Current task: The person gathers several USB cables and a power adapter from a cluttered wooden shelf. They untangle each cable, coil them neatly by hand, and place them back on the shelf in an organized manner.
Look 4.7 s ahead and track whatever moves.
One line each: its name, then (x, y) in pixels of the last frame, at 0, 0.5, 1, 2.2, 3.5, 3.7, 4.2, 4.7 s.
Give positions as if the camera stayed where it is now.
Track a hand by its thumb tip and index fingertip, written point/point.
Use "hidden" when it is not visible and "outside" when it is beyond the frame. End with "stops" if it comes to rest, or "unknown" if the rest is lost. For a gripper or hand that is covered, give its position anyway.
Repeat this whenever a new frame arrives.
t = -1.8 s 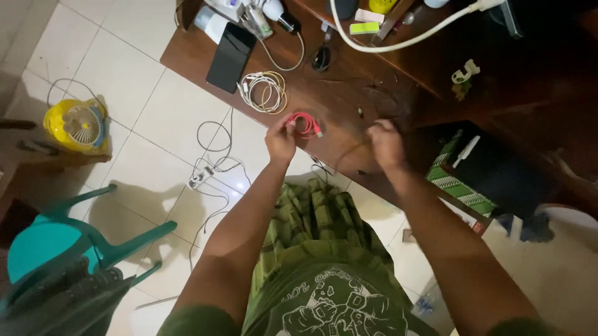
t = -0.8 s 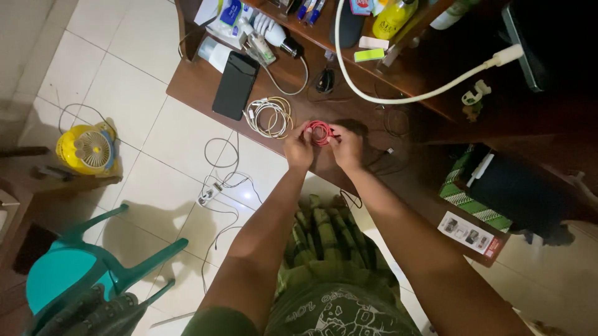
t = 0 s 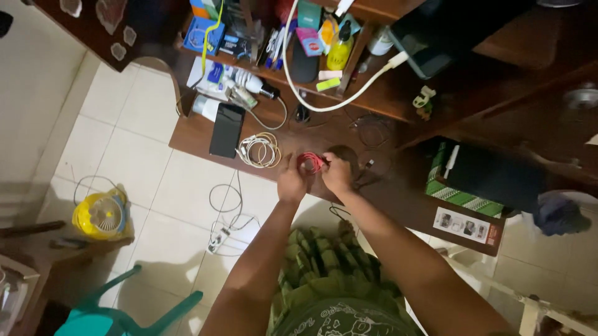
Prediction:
red coiled USB cable: (310, 163) (303, 154) stops
white power adapter: hidden outside outside outside (213, 69) (166, 153) (55, 270) (160, 215)
left hand: (302, 164)/(297, 149) (280, 162)/(266, 144) outside outside outside (114, 69)/outside (20, 181)/(60, 103) (173, 202)/(119, 146)
right hand: (323, 164)/(324, 154) (356, 157)/(358, 144) outside outside (291, 104)/outside (264, 135)/(276, 30) (275, 130)/(267, 114) (222, 185)/(205, 109)

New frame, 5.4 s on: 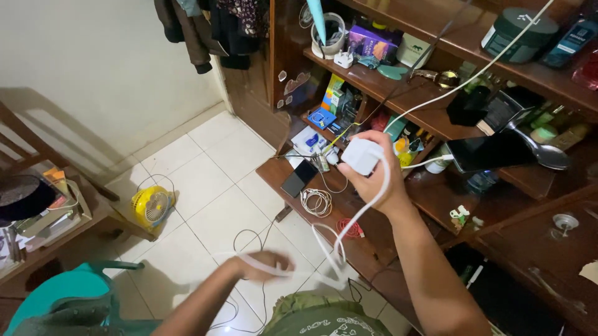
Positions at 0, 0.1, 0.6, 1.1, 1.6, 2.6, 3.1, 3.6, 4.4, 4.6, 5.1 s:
white power adapter: (361, 156) (352, 157) (317, 161) (325, 149) (326, 155) (317, 191) (323, 178) (323, 156) (279, 147) (265, 163) (257, 204)
white USB cable: (350, 224) (328, 216) (286, 168) (307, 177) (301, 238) (287, 160) (265, 168) (259, 179) (238, 207) (234, 237) (228, 260)
left hand: (289, 278)/(298, 273) (281, 298)/(292, 313) (305, 171)/(302, 160) (321, 173)/(324, 164) (299, 175)/(306, 183) (267, 130)/(271, 119) (209, 143)/(212, 135) (195, 165)/(206, 151) (204, 167)/(214, 160) (202, 179)/(213, 178) (221, 207)/(231, 200)
right hand: (342, 168)/(359, 139) (334, 171)/(346, 143) (316, 176)/(310, 138) (324, 151)/(320, 137) (333, 157)/(321, 146) (330, 182)/(304, 179) (327, 173)/(315, 171) (333, 151)/(323, 148) (292, 140)/(275, 141) (271, 167)/(268, 153) (255, 215)/(256, 195)

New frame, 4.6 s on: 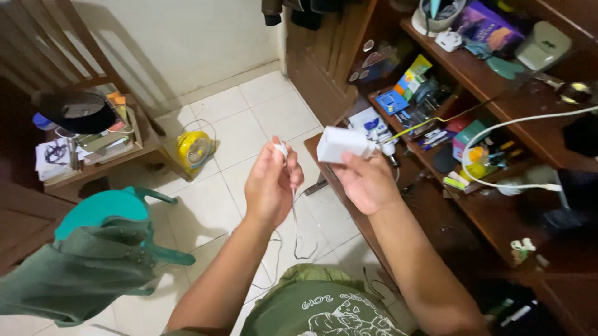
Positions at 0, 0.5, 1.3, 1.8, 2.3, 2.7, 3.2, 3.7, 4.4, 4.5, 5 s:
white power adapter: (342, 146) (319, 184) (323, 182) (301, 212) (292, 206) (288, 188) (278, 195) (281, 195) (298, 177) (293, 180) (280, 186)
white USB cable: (294, 215) (284, 237) (258, 210) (268, 240) (265, 228) (251, 226) (261, 222) (262, 223) (259, 223) (265, 217) (256, 211)
left hand: (275, 148)/(286, 149) (288, 181)/(299, 176) (257, 212)/(264, 193) (260, 241)/(282, 249) (264, 230)/(272, 243) (243, 226)/(264, 232) (256, 226)/(274, 236) (254, 227)/(271, 239) (261, 231)/(252, 220) (258, 232)/(258, 215) (254, 223)/(249, 210)
right hand: (349, 152)/(346, 135) (315, 196)/(320, 175) (317, 199)/(315, 175) (301, 222)/(294, 201) (293, 218)/(286, 195) (297, 177)/(288, 176) (290, 183)/(275, 189) (292, 190)/(282, 189) (312, 162)/(297, 166) (308, 166)/(292, 171) (290, 173)/(276, 178)

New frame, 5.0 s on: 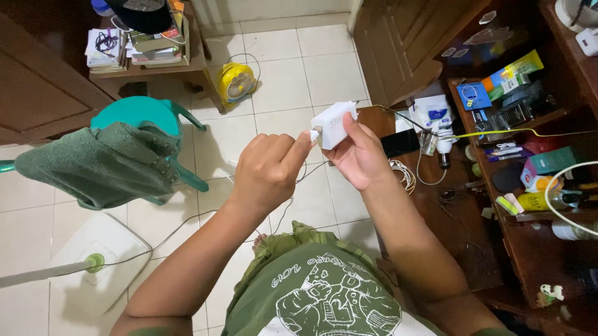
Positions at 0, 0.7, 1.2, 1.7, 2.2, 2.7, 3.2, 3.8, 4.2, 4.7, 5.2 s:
white power adapter: (335, 124) (336, 127) (320, 128) (313, 125) (313, 124) (321, 119) (325, 124) (325, 123) (326, 124) (333, 127) (338, 126)
white USB cable: (313, 136) (299, 123) (311, 141) (211, 193) (213, 200) (300, 134) (299, 136) (300, 167) (296, 172) (298, 178) (299, 178)
left hand: (307, 147)/(307, 133) (292, 131)/(289, 123) (297, 163)/(304, 139) (289, 153)/(292, 143) (286, 154)/(293, 142) (288, 156)/(295, 136) (284, 155)/(294, 134) (302, 146)/(310, 156) (301, 144)/(307, 155) (306, 155)/(310, 166) (308, 152)/(318, 161)
right hand: (352, 114)/(333, 116) (349, 111)/(322, 122) (338, 114)/(317, 122) (330, 111)/(310, 113) (328, 112)/(311, 114) (336, 114)/(320, 112) (335, 118)/(324, 116) (343, 115)/(324, 113) (341, 120)/(325, 116) (343, 128)/(336, 118) (347, 130)/(341, 118)

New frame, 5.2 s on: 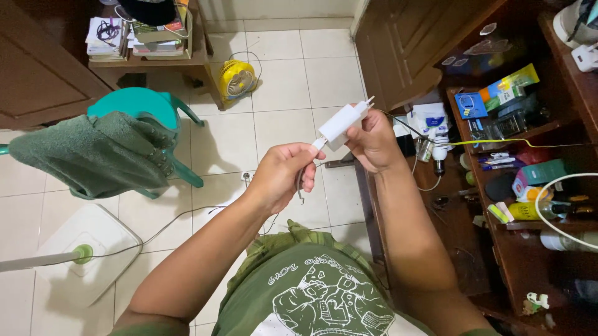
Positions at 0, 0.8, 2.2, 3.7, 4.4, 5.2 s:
white power adapter: (343, 125) (337, 114) (415, 113) (363, 178) (260, 175) (355, 200)
white USB cable: (302, 175) (313, 135) (305, 106) (308, 72) (327, 93) (263, 98)
left hand: (312, 149)/(322, 158) (311, 137)/(315, 149) (246, 97)/(239, 109) (244, 111)/(253, 113) (254, 134)/(258, 147) (274, 94)/(288, 63)
right hand: (352, 129)/(345, 117) (341, 111)/(334, 109) (411, 121)/(424, 103) (382, 104)/(378, 107) (419, 52)/(408, 73) (311, 142)/(308, 145)

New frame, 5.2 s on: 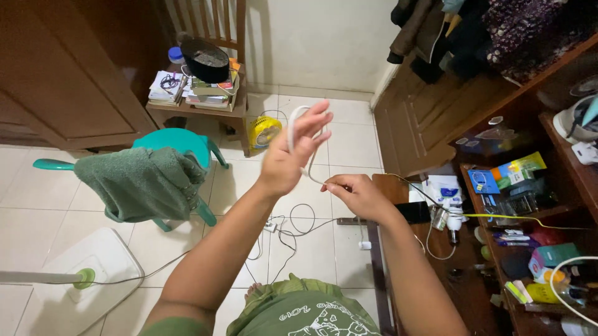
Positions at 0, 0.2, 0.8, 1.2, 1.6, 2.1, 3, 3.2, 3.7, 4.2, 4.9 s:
white power adapter: (364, 245) (338, 260) (334, 240) (332, 228) (367, 232) (270, 254) (363, 238) (317, 249) (278, 227) (323, 224) (343, 220)
white USB cable: (294, 145) (342, 148) (307, 173) (304, 158) (306, 161) (297, 132) (308, 196) (304, 183) (297, 180) (278, 154) (316, 195)
left hand: (308, 142)/(321, 120) (343, 178)/(351, 163) (311, 166)/(297, 171) (269, 172)/(281, 196) (277, 153)/(306, 125) (279, 134)/(312, 154) (310, 207)/(290, 219) (286, 160)/(275, 182) (269, 150)/(269, 176) (298, 159)/(310, 157) (321, 196)/(320, 210)
right hand: (329, 187)/(325, 190) (333, 191)/(328, 190) (315, 219)/(309, 226) (337, 176)/(336, 175) (344, 179)/(341, 176) (322, 185)/(317, 191) (322, 205)/(318, 189) (319, 195)/(311, 203) (317, 184)/(309, 183) (326, 190)/(322, 196) (337, 208)/(346, 190)

